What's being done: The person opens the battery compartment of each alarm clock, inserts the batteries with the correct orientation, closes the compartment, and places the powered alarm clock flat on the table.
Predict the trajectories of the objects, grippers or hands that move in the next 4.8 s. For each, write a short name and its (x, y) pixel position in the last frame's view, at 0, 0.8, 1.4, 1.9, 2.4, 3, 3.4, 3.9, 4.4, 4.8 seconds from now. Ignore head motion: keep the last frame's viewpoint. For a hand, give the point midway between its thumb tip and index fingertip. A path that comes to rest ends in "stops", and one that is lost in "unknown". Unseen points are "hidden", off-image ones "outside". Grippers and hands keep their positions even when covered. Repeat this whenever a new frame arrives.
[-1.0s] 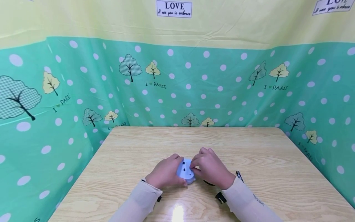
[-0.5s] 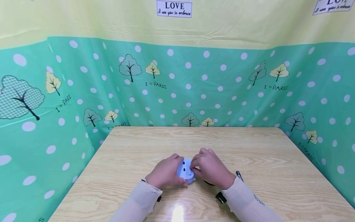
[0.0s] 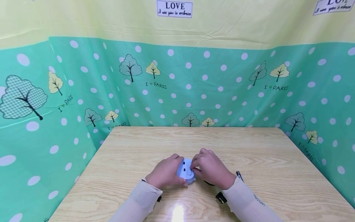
light blue square alarm clock: (186, 171) (186, 171) (186, 171) (185, 171) (184, 171) (184, 171) (185, 169) (184, 166) (184, 164) (182, 163)
left hand: (183, 173) (183, 172) (183, 172) (183, 173) (179, 173) (178, 174) (180, 172) (178, 169) (179, 166) (178, 164)
right hand: (189, 172) (190, 172) (191, 172) (191, 171) (193, 164) (194, 161) stops

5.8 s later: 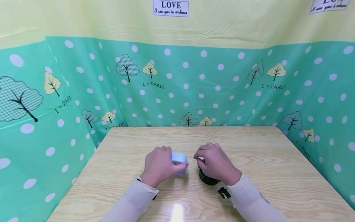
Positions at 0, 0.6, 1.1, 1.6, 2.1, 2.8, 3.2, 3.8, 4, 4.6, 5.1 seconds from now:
left hand: (175, 163) (175, 163) (176, 163) (175, 163) (175, 162) (180, 158) (189, 162) (202, 171) (203, 173) stops
right hand: (194, 160) (194, 161) (194, 162) (194, 161) (195, 161) (204, 160) (212, 160) (216, 164) (216, 167) stops

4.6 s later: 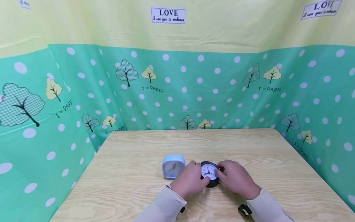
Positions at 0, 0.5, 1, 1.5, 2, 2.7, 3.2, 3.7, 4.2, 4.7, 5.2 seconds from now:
left hand: (203, 175) (204, 175) (204, 172) (204, 170) (204, 169) (204, 173) (204, 178) (209, 183) (209, 182) (209, 178) (207, 176)
right hand: (214, 171) (215, 170) (215, 169) (213, 168) (217, 164) (220, 163) stops

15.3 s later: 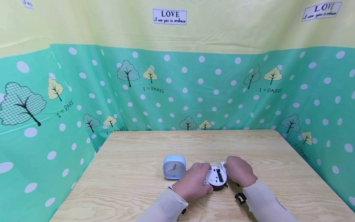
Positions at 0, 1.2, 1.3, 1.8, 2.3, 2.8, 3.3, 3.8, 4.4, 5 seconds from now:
right hand: (225, 171) (226, 172) (226, 172) (228, 171) (233, 169) (234, 176) (235, 179) (234, 178) (231, 175) (228, 172)

